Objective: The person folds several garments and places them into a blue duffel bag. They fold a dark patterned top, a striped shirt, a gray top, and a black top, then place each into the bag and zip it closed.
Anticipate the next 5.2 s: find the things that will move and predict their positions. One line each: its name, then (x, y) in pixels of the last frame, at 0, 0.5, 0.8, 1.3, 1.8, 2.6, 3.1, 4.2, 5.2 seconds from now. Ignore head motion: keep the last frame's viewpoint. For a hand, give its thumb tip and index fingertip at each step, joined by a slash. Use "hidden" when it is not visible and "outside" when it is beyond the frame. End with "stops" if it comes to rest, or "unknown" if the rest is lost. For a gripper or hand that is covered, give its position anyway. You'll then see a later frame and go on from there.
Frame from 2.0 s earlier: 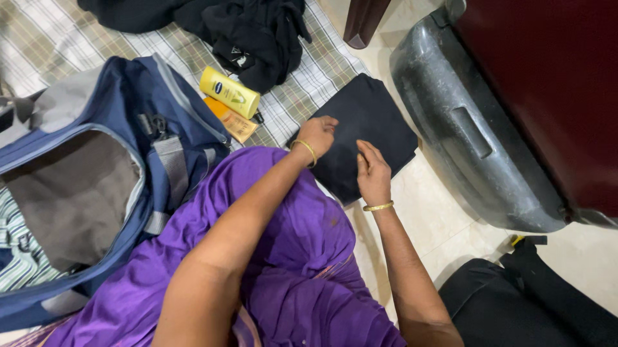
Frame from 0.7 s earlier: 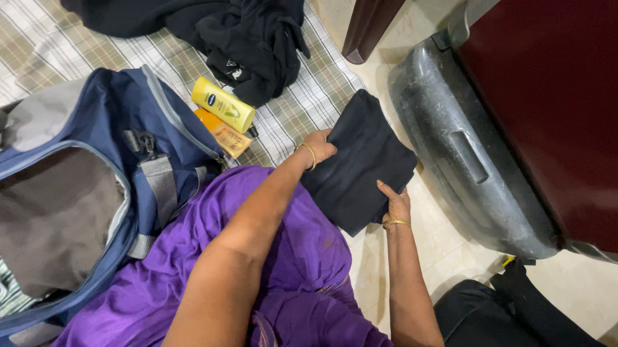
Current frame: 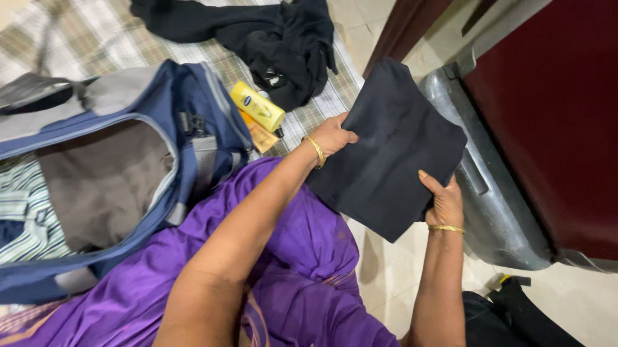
folded black garment: (388, 152) (347, 167) (323, 172) (269, 186) (200, 203) (55, 251) (77, 191) (81, 175) (90, 171)
left hand: (355, 139)/(363, 117) (313, 148)/(323, 119) (287, 153)/(295, 125) (243, 166)/(248, 136) (165, 192)/(168, 157) outside/(4, 237) (0, 203)/outside (101, 204)/(65, 160) (99, 199)/(95, 191)
right hand: (419, 175)/(433, 156) (388, 182)/(402, 155) (370, 181)/(380, 153) (328, 188)/(337, 150) (268, 186)/(272, 148) (133, 201)/(133, 185) (132, 143)/(143, 123) (136, 150)/(130, 121) (206, 203)/(202, 193)

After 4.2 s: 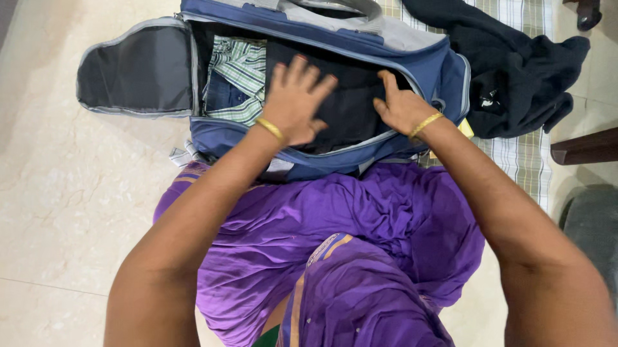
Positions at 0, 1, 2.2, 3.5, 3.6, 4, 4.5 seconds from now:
left hand: (321, 129)/(331, 77) (328, 126)/(326, 115) (163, 86)/(168, 80) (163, 77)/(164, 70) (164, 78)/(165, 70) (170, 83)/(170, 75) (187, 84)/(171, 73)
right hand: (374, 102)/(384, 72) (412, 191)/(414, 180) (352, 150)/(349, 143) (360, 153)/(356, 151) (360, 153)/(357, 150) (360, 154)/(357, 149) (376, 148)/(376, 139)

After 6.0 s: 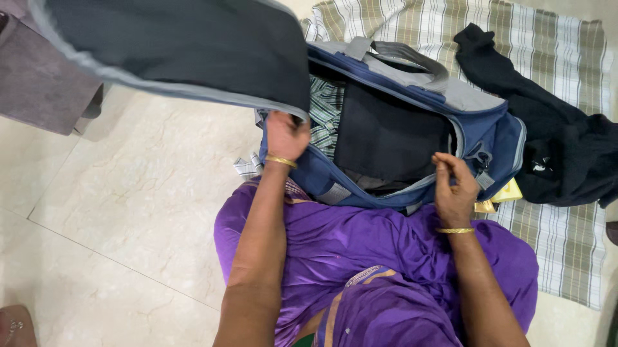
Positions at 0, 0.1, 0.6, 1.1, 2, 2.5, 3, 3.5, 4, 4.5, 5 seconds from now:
blue duffel bag: (386, 130) (389, 131) (404, 123) (389, 119) (370, 119) (368, 125) (366, 126) (371, 131) (364, 128) (368, 128) (381, 133)
left hand: (306, 120)/(303, 105) (314, 127)/(317, 112) (326, 146)/(335, 132) (273, 124)/(269, 115) (264, 99)/(251, 93) (272, 96)/(257, 88) (272, 94)/(256, 84) (274, 83)/(258, 74) (273, 84)/(270, 72) (275, 88)/(271, 78) (335, 83)/(334, 71)
right hand: (439, 162)/(439, 154) (427, 159)/(431, 144) (482, 147)/(447, 129) (439, 149)/(434, 151) (357, 129)/(359, 136) (262, 68)/(262, 62) (264, 65)/(264, 54) (279, 48)/(279, 46) (295, 62)/(305, 62) (370, 72)/(375, 72) (430, 87)/(429, 88)

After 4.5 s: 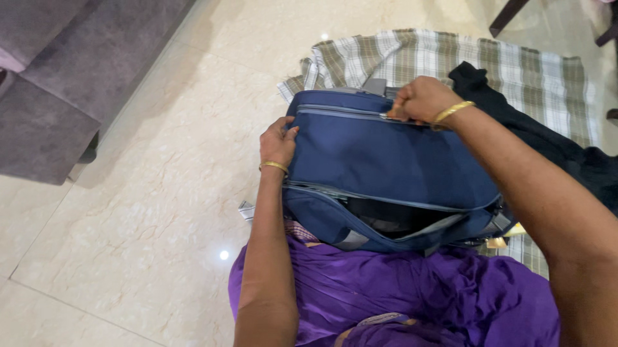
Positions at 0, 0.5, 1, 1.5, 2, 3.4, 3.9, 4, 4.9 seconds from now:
blue duffel bag: (391, 169) (384, 173) (376, 174) (372, 176) (366, 174) (385, 184) (347, 180) (318, 171) (157, 183)
left hand: (296, 129)/(291, 120) (359, 125)/(357, 115) (436, 131)/(450, 121) (423, 135)/(440, 120) (426, 142)/(437, 130) (306, 142)/(289, 147) (233, 148)/(226, 161) (200, 153)/(198, 165) (35, 253)/(25, 256)
right hand: (393, 115)/(398, 115) (451, 129)/(449, 130) (469, 134)/(468, 135) (459, 142)/(456, 133) (466, 145)/(465, 137) (513, 200)/(522, 210) (485, 155)/(497, 165) (456, 135)/(465, 141) (276, 86)/(282, 79)

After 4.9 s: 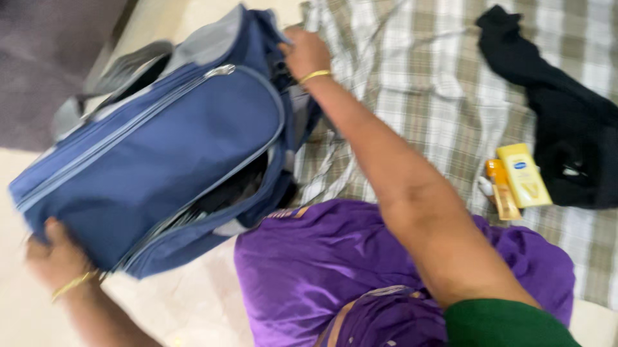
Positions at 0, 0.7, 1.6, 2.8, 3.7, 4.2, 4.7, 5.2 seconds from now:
blue duffel bag: (169, 154) (210, 119) stops
black Harry Potter sweatshirt: (570, 130) (570, 130) (570, 130) (570, 130) outside (490, 141) (468, 141) (468, 130)
yellow lotion bottle with small toiletries: (519, 177) (519, 177) (572, 182) (577, 231) stops
left hand: (62, 228)/(55, 231) (264, 183)/(251, 176) (387, 200)/(393, 147) (362, 67)/(347, 49) (436, 133)/(433, 133) (388, 137)/(379, 134) (415, 169)/(415, 148) (405, 123)/(376, 100)
right hand: (279, 45)/(286, 35) (429, 131)/(429, 125) (499, 195)/(508, 164) (470, 185)/(474, 150) (610, 137)/(611, 128) (478, 179)/(482, 172) (485, 144)/(503, 131) (414, 119)/(416, 114)

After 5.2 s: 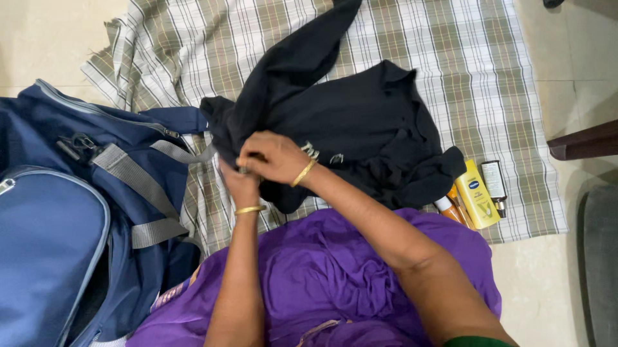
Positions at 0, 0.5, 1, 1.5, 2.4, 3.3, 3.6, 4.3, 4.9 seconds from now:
black Harry Potter sweatshirt: (338, 130) (313, 138) (314, 119) (317, 114) (317, 113) (324, 128) (326, 132) (336, 131) (322, 116)
left hand: (261, 157)/(224, 143) (227, 135)/(184, 121) (160, 16)/(161, 20) (235, 165)/(211, 137) (293, 217)/(294, 203) (213, 256)/(226, 248) (219, 265)/(236, 245) (177, 225)/(186, 224) (187, 114)/(162, 101)
right hand: (247, 162)/(249, 155) (375, 100)/(397, 73) (450, 61)/(463, 45) (397, 173)/(399, 150) (378, 176)/(365, 168) (446, 193)/(458, 191) (454, 196)/(453, 190) (460, 200)/(451, 190) (445, 126)/(460, 104)

